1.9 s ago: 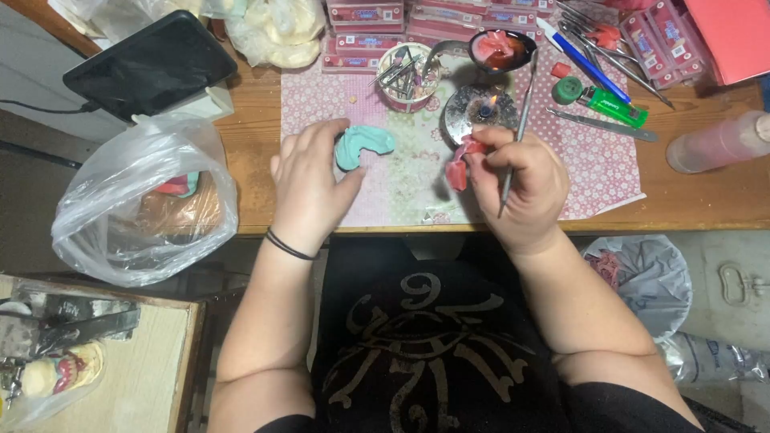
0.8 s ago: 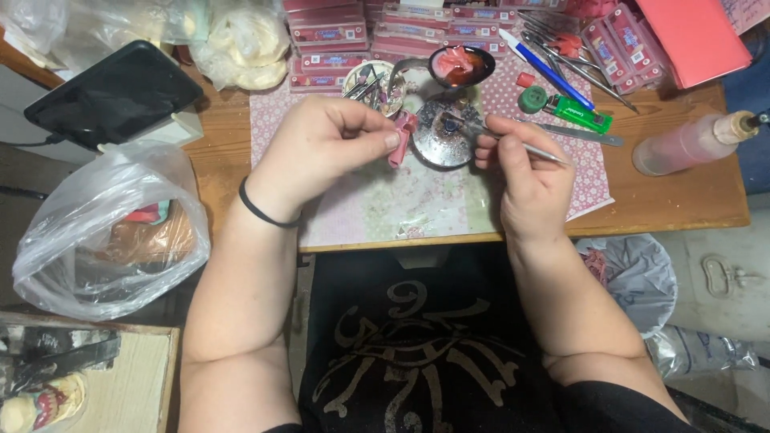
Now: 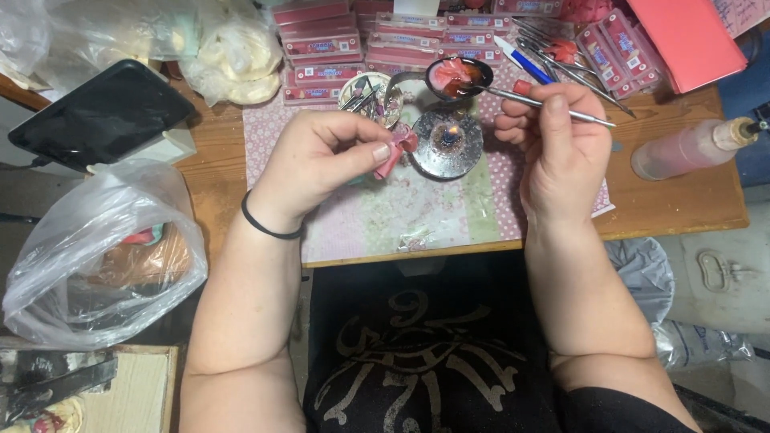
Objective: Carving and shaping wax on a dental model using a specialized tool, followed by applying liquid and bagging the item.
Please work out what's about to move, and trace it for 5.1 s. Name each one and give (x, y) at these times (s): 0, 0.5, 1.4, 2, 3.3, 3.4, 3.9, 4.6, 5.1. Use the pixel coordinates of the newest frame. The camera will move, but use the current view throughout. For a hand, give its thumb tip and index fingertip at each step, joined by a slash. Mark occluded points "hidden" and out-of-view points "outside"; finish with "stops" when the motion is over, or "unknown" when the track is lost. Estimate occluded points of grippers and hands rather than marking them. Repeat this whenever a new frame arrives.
pink wax denture piece: (397, 150) (404, 163) stops
metal wax carving tool: (538, 105) (503, 159) (505, 160) (502, 170) (504, 168) (504, 168) (504, 176) (504, 177) (552, 110)
left hand: (398, 152)/(405, 142) (401, 162)/(409, 157) (403, 163)/(412, 162) (402, 163)/(411, 162) (403, 165)/(412, 162) (402, 166)/(411, 163) (403, 166)/(412, 166) (402, 165)/(409, 162) (398, 164)/(403, 172)
right hand: (559, 93)/(539, 91) (524, 157)/(502, 158) (528, 155)/(506, 156) (518, 169)/(497, 167) (524, 170)/(503, 165) (524, 171)/(502, 166) (523, 180)/(501, 174) (515, 182)/(499, 175) (557, 101)/(551, 99)

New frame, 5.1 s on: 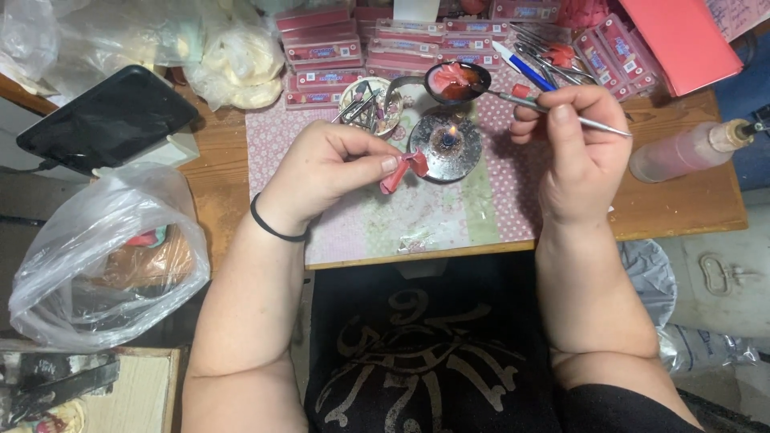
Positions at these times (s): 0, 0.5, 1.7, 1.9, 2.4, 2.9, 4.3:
pink wax denture piece: (404, 170) (404, 168) (393, 150) (394, 149) (409, 165) (410, 165) (398, 146)
metal wax carving tool: (550, 112) (553, 117) (531, 142) (530, 142) (499, 175) (493, 178) (522, 148)
left hand: (398, 166)/(403, 173) (398, 165)/(406, 171) (396, 187)/(395, 157) (397, 188)/(397, 161) (403, 202)/(405, 177) (405, 200)/(407, 178) (399, 183)/(399, 156)
right hand: (555, 102)/(549, 102) (559, 110)/(559, 111) (542, 122)/(515, 128) (542, 122)/(514, 129) (517, 186)/(492, 170) (511, 191)/(487, 174) (532, 134)/(514, 138)

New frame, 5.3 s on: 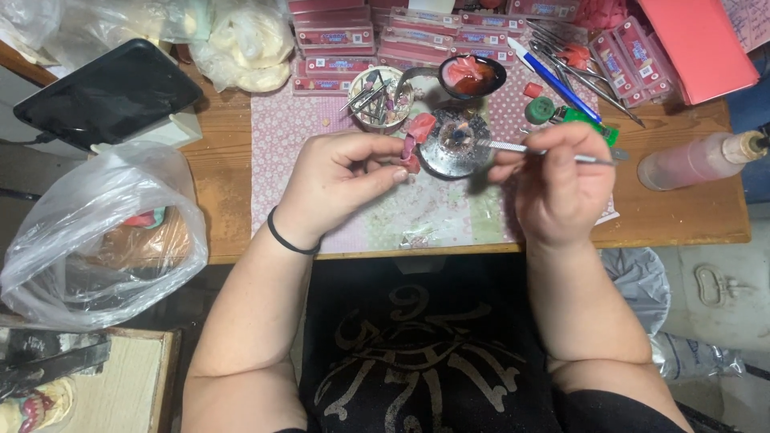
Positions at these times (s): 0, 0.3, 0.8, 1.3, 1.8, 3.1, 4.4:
pink wax denture piece: (414, 142) (417, 145) (417, 146) (418, 146) (418, 146) (414, 148) (419, 176)
metal wax carving tool: (539, 152) (504, 173) (504, 172) (504, 172) (505, 178) (516, 168) (533, 146)
left hand: (410, 176)/(412, 150) (410, 176)/(413, 152) (409, 179)/(413, 154) (410, 180)/(414, 155) (409, 179)/(413, 154) (408, 180)/(410, 153) (398, 193)/(419, 176)
right hand: (564, 146)/(533, 143) (516, 175)/(495, 172) (523, 175)/(501, 171) (522, 175)/(500, 171) (522, 184)/(501, 176) (528, 174)/(509, 164) (518, 173)/(518, 159)

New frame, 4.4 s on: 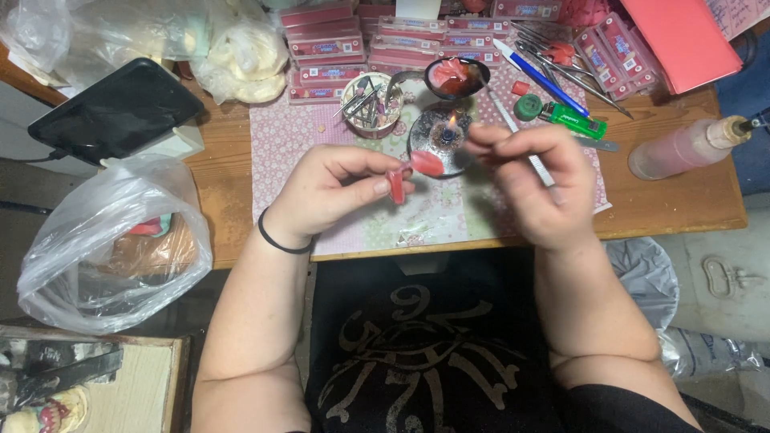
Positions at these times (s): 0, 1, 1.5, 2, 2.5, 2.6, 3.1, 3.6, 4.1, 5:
pink wax denture piece: (410, 172) (412, 202) (398, 181) (401, 152) (400, 189) (402, 193) (403, 201) (402, 197) (401, 182) (402, 168)
metal wax carving tool: (519, 138) (458, 199) (542, 117) (534, 98) (522, 142) (514, 155) (497, 173) (499, 172) (523, 127) (525, 134)
left hand: (390, 189)/(411, 172) (414, 202)/(408, 193) (399, 169)/(385, 164) (403, 143)/(399, 129) (410, 184)/(409, 166) (413, 192)/(412, 173) (410, 197)/(409, 181) (412, 192)/(411, 176) (406, 179)/(405, 164) (400, 159)/(397, 150)
right hand: (505, 164)/(505, 151) (414, 221)/(440, 196) (546, 114)/(536, 89) (548, 85)/(532, 87) (551, 129)/(524, 135) (537, 146)/(511, 153) (510, 176)/(495, 172) (515, 176)/(502, 171) (540, 113)/(526, 119) (546, 125)/(519, 126)

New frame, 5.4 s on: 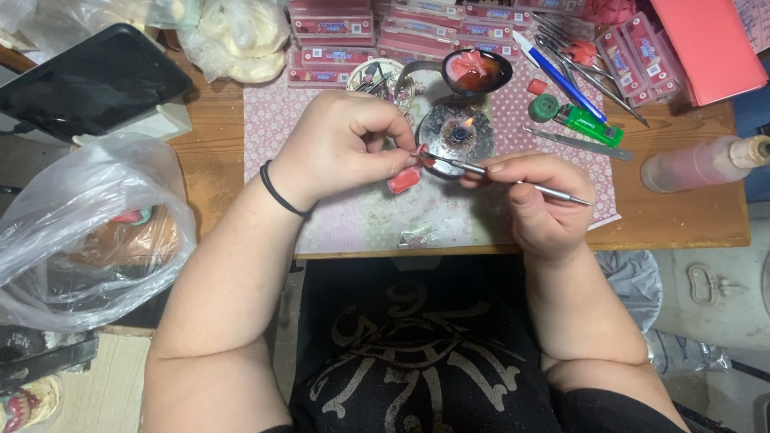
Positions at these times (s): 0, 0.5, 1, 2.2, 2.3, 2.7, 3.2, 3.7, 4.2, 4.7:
metal wax carving tool: (505, 179) (502, 182) (517, 175) (557, 124) (556, 125) (556, 157) (505, 187) (502, 189) (563, 140) (562, 125)
right hand: (511, 191)/(488, 177) (498, 195)/(477, 183) (523, 185)/(500, 172) (565, 119)/(550, 111) (557, 123)/(552, 118) (566, 157)/(541, 146) (515, 205)/(493, 180) (510, 209)/(488, 180) (568, 137)/(549, 117) (567, 123)/(564, 120)

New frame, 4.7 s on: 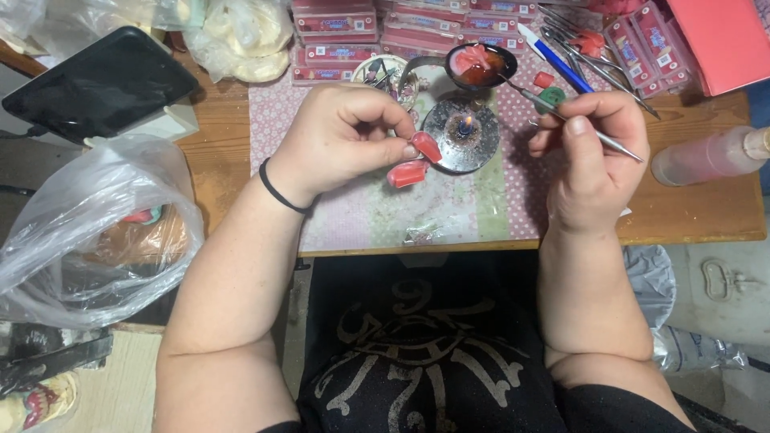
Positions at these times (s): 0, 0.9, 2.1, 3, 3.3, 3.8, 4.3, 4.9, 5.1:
pink wax denture piece: (415, 161) (420, 180) (451, 190) (422, 169) (421, 169) (422, 169) (416, 169) (426, 171) (427, 172)
metal wax carving tool: (569, 118) (509, 154) (528, 154) (538, 140) (543, 142) stops
left hand: (420, 152)/(409, 140) (423, 167)/(426, 156) (434, 215)/(441, 187) (398, 176)/(408, 141) (409, 178)/(415, 141) (405, 175)/(411, 140) (406, 185)/(408, 147) stops
right hand: (574, 116)/(571, 112) (482, 206)/(496, 176) (484, 181)/(524, 155) (554, 131)/(529, 125) (565, 131)/(537, 127) stops

